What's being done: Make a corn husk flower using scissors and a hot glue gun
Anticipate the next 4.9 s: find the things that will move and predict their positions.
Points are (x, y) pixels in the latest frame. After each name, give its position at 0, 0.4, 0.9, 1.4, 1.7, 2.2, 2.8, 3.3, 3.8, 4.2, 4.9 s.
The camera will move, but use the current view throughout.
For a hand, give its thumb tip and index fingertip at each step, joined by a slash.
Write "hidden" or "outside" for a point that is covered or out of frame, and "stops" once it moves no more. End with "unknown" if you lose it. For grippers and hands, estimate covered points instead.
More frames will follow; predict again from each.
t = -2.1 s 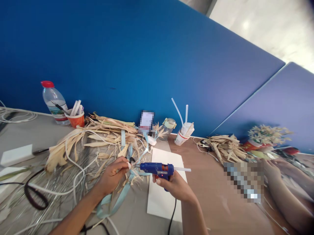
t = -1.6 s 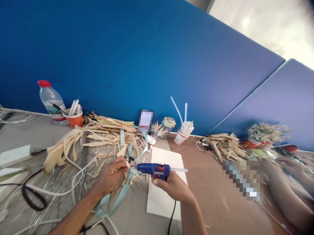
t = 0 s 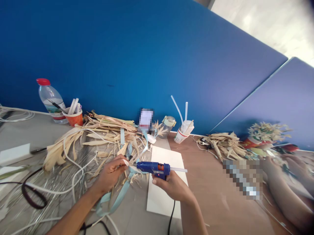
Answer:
blue hot glue gun: (155, 168) (154, 169) (153, 168) (153, 168) (153, 169) (159, 160) (171, 165) (172, 175) (171, 179) stops
small corn husk petal piece: (128, 164) (128, 164) (127, 162) (127, 162) (127, 162) (123, 156) (122, 152) (125, 156) (126, 156) (127, 156) (131, 159)
left hand: (128, 165)/(128, 170) (128, 165)/(128, 171) (128, 165)/(127, 170) (128, 165)/(127, 169) (129, 165)/(128, 169) (126, 162)/(126, 160) (124, 161)/(124, 158) (127, 163)/(127, 163) (127, 163)/(128, 160) (128, 164)/(129, 160) (130, 167)/(132, 164)
right hand: (152, 179)/(152, 179) (152, 179)/(151, 180) (151, 179)/(149, 178) (151, 179)/(150, 179) (151, 178)/(151, 180) (155, 168)/(154, 169) (171, 170)/(171, 171) (178, 178)/(171, 180) (171, 184)/(168, 180) (139, 166)/(135, 162) (133, 165)/(129, 163)

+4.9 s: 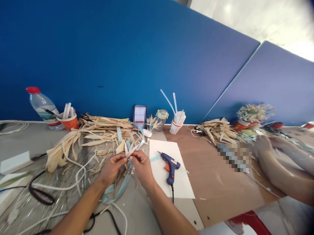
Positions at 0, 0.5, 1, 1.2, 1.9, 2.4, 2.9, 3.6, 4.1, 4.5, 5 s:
small corn husk petal piece: (129, 152) (129, 152) (129, 154) (129, 154) (128, 152) (129, 155) (132, 156) (131, 151) (128, 147) (123, 145) (124, 146)
left hand: (128, 159)/(130, 156) (129, 159)/(130, 162) (128, 159)/(131, 162) (129, 158)/(131, 161) (128, 157)/(125, 155) (129, 159)/(126, 160) (130, 160)/(129, 160) (129, 157)/(128, 154) (127, 155)/(127, 152) (123, 153)/(124, 150) (124, 154)/(125, 151)
right hand: (131, 157)/(127, 155) (130, 158)/(132, 156) (131, 159)/(132, 158) (130, 158)/(132, 157) (130, 158)/(131, 157) (129, 158)/(132, 159) (131, 158)/(133, 160) (130, 158)/(132, 156) (145, 151)/(147, 146) (188, 156)/(187, 157) (169, 167)/(174, 176)

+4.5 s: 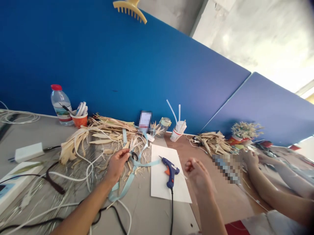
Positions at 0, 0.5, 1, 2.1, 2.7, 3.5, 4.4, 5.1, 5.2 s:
blue hot glue gun: (170, 169) (170, 169) (182, 163) (145, 162) (143, 163) (142, 164) stops
right hand: (189, 161)/(189, 161) (170, 171)/(174, 180) (181, 164)/(176, 162) (143, 168)/(142, 167) (141, 169)/(143, 171) (140, 169)/(141, 170) stops

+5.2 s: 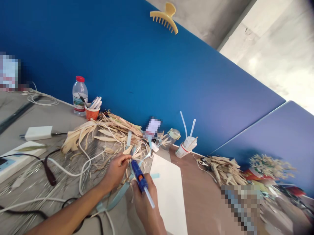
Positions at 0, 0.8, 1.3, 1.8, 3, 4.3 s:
blue hot glue gun: (139, 174) (139, 175) (151, 173) (177, 175) (172, 184) (173, 185)
left hand: (129, 159)/(133, 158) (129, 159)/(133, 159) (129, 158)/(132, 157) (129, 158)/(132, 157) (132, 159)/(131, 158) (129, 154)/(125, 155)
right hand: (136, 181)/(137, 182) (137, 180)/(137, 181) (146, 176)/(146, 179) (175, 172)/(173, 174) (175, 183)/(170, 188) (151, 154)/(146, 150)

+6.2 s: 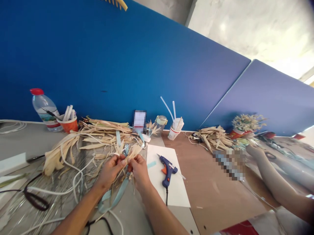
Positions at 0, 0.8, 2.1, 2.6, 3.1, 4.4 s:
small corn husk petal piece: (119, 150) (120, 152) (122, 152) (121, 150) (116, 148) (101, 144)
wide corn husk leaf: (132, 154) (131, 156) (133, 161) (134, 155) (127, 158) (117, 155)
right hand: (129, 160)/(131, 160) (131, 159)/(131, 160) (139, 152)/(139, 156) (136, 153)/(134, 155) (135, 161)/(132, 165) (124, 157)/(127, 155)

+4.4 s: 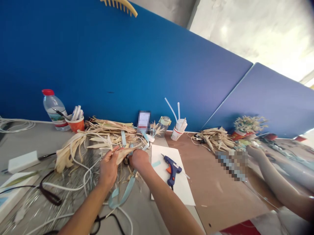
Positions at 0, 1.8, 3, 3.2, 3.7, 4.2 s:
small corn husk petal piece: (109, 143) (111, 143) (127, 148) (127, 148) (123, 145) (116, 143)
wide corn husk leaf: (124, 154) (124, 155) (137, 161) (137, 162) (133, 159) (128, 155)
black-handled scissors: (129, 159) (158, 152) (149, 156) (149, 156) (153, 154) (147, 164)
left hand: (120, 150)/(119, 146) (121, 151)/(121, 147) (137, 162)/(137, 153) (137, 162)/(137, 153) (133, 158)/(132, 149) (128, 155)/(126, 146)
right hand: (129, 156)/(133, 154) (153, 154)/(153, 149) (144, 158)/(149, 151) (144, 158)/(149, 151) (146, 158)/(151, 152) (145, 166)/(144, 160)

